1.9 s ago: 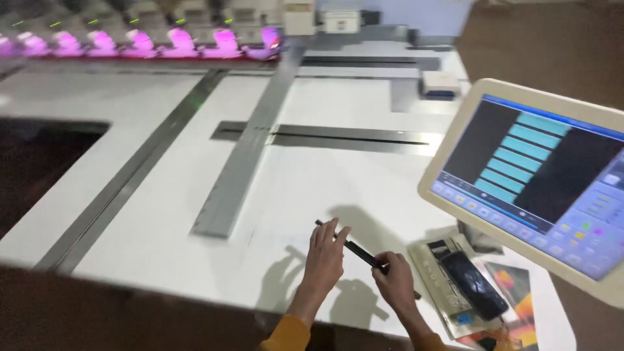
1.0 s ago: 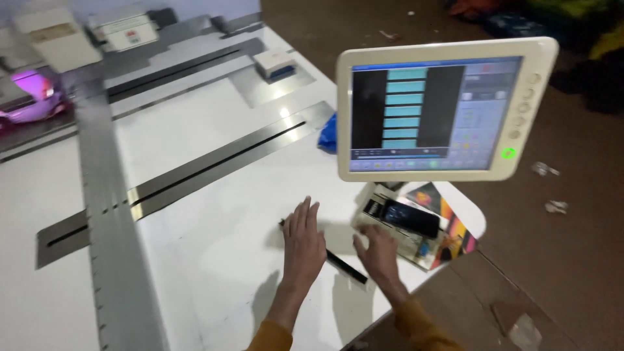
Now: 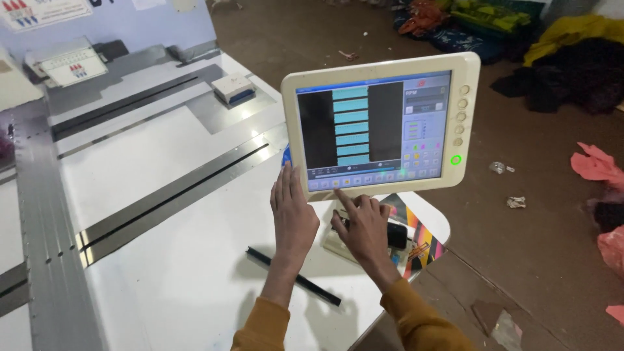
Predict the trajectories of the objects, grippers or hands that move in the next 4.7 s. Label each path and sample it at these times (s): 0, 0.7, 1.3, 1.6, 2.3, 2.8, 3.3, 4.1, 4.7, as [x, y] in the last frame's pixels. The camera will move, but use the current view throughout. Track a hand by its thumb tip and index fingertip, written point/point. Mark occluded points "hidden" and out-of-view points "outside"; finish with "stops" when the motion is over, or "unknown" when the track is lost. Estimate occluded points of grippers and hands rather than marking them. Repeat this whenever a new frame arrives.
left hand: [300, 207]/[297, 167] [327, 221]/[328, 180] [326, 195]/[317, 165] [288, 197]/[266, 173] [135, 331]/[89, 317] outside outside outside outside
right hand: [335, 216]/[336, 192] [387, 182]/[396, 153] [366, 170]/[367, 146] [318, 181]/[312, 156] [188, 293]/[175, 262] outside/[125, 332] outside outside outside

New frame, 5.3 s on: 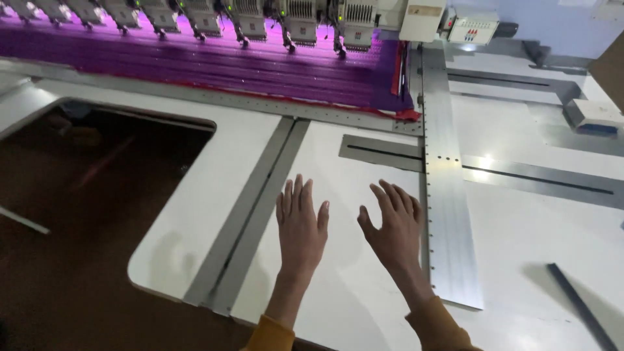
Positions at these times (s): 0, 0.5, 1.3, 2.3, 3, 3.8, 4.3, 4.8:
left hand: [329, 202]/[311, 182] [309, 195]/[296, 177] [338, 168]/[323, 152] [336, 165]/[325, 152] [338, 172]/[328, 161] [339, 178]/[330, 162] [358, 176]/[349, 161] [392, 152]/[387, 144]
right hand: [363, 208]/[373, 186] [341, 203]/[353, 183] [358, 173]/[368, 156] [356, 171]/[361, 157] [357, 180]/[362, 166] [355, 182]/[363, 169] [374, 185]/[383, 175] [403, 149]/[408, 146]

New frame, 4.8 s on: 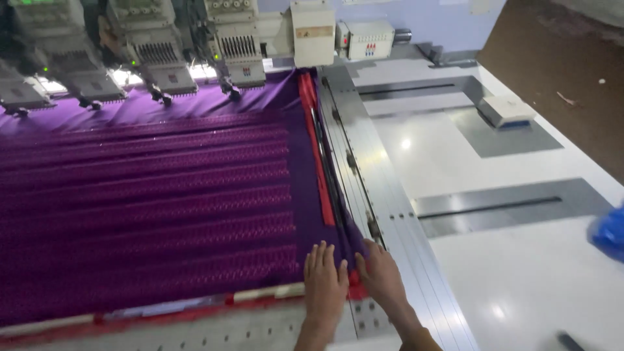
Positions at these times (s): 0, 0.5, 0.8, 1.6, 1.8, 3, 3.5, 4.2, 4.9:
long black clamp strip: [340, 216] [340, 216] [339, 159] [340, 165] [340, 166] [339, 184] [330, 182] [312, 204] [312, 195]
left hand: [343, 261]/[331, 246] [337, 203]/[333, 208] [349, 190]/[334, 202] [343, 194]/[334, 203] [343, 193]/[333, 203] [343, 198]/[337, 207] [335, 186]/[333, 200] [323, 225]/[312, 230] [332, 144]/[321, 151]
right hand: [357, 253]/[361, 242] [338, 206]/[346, 216] [340, 208]/[345, 214] [343, 210]/[349, 219] [343, 210]/[348, 218] [350, 202]/[351, 211] [352, 202]/[354, 210] [350, 203]/[352, 201] [326, 160]/[333, 163]

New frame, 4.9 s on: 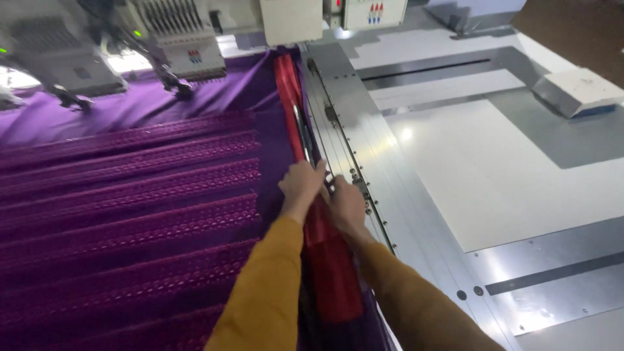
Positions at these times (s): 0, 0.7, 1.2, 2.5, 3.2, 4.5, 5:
long black clamp strip: [307, 307] [307, 307] [307, 307] [276, 281] [296, 323] outside outside
long black clamp strip: [305, 146] [302, 141] [305, 145] [286, 283] [302, 333] outside outside
red fabric strip: [316, 210] [316, 210] [316, 210] [301, 201] [328, 231] outside outside
left hand: [323, 161]/[308, 171] [312, 155]/[313, 165] [307, 155]/[308, 169] [298, 337]/[285, 325] outside outside [321, 293]/[317, 278]
right hand: [317, 188]/[328, 191] [312, 174]/[318, 179] [308, 171]/[315, 178] [318, 235]/[339, 233] [366, 283]/[379, 271] outside outside

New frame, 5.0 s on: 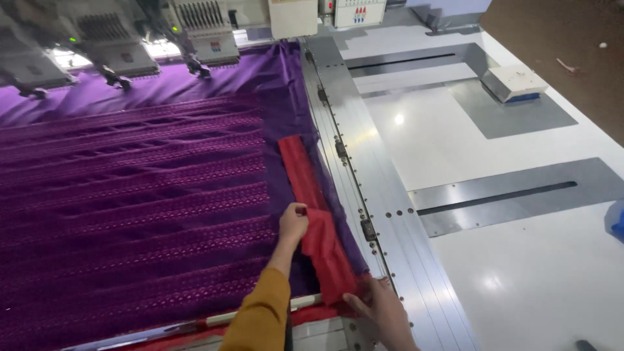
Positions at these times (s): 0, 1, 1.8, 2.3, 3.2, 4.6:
long black clamp strip: [288, 327] [288, 327] [288, 327] [288, 327] [285, 328] outside
long black clamp strip: [291, 327] [291, 327] [291, 327] [291, 327] [290, 327] outside
red fabric strip: [318, 226] [326, 258] [341, 333] [335, 299] [331, 300] outside
left hand: [307, 215]/[305, 207] [324, 225]/[298, 203] outside outside/[333, 330] outside outside
right hand: [345, 296]/[359, 284] [359, 329]/[361, 293] outside [331, 258]/[326, 279] [353, 346]/[362, 317] outside

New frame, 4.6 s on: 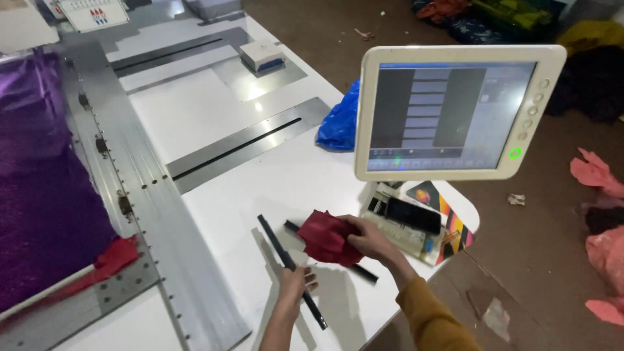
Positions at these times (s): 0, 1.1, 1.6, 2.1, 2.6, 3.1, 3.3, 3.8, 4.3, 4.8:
long black clamp strip: [333, 253] [330, 269] [338, 263] [333, 249] [344, 209] stops
long black clamp strip: [290, 271] [321, 253] [333, 251] [331, 253] [331, 253] [331, 253] hidden hidden hidden hidden
long black clamp strip: [293, 271] [325, 251] [336, 250] [333, 250] [333, 250] [333, 250] hidden hidden hidden hidden
red fabric strip: [330, 239] [349, 220] [349, 220] [349, 220] [349, 220] [349, 220] hidden hidden hidden hidden
long cream clamp strip: [49, 291] [49, 291] [49, 291] [49, 291] [49, 291] [49, 291] [49, 291] [41, 296] [62, 295] [57, 290]
left hand: [300, 267]/[302, 264] [332, 260]/[318, 254] [336, 253]/[332, 259] [316, 258]/[301, 251] outside outside outside outside [5, 313]/outside outside
right hand: [354, 239]/[334, 223] [346, 259]/[346, 262] [350, 252]/[351, 253] [334, 251]/[336, 249] [176, 348]/[189, 332] outside outside [3, 308]/[1, 305] [20, 306]/[6, 302] [11, 294]/[8, 300]

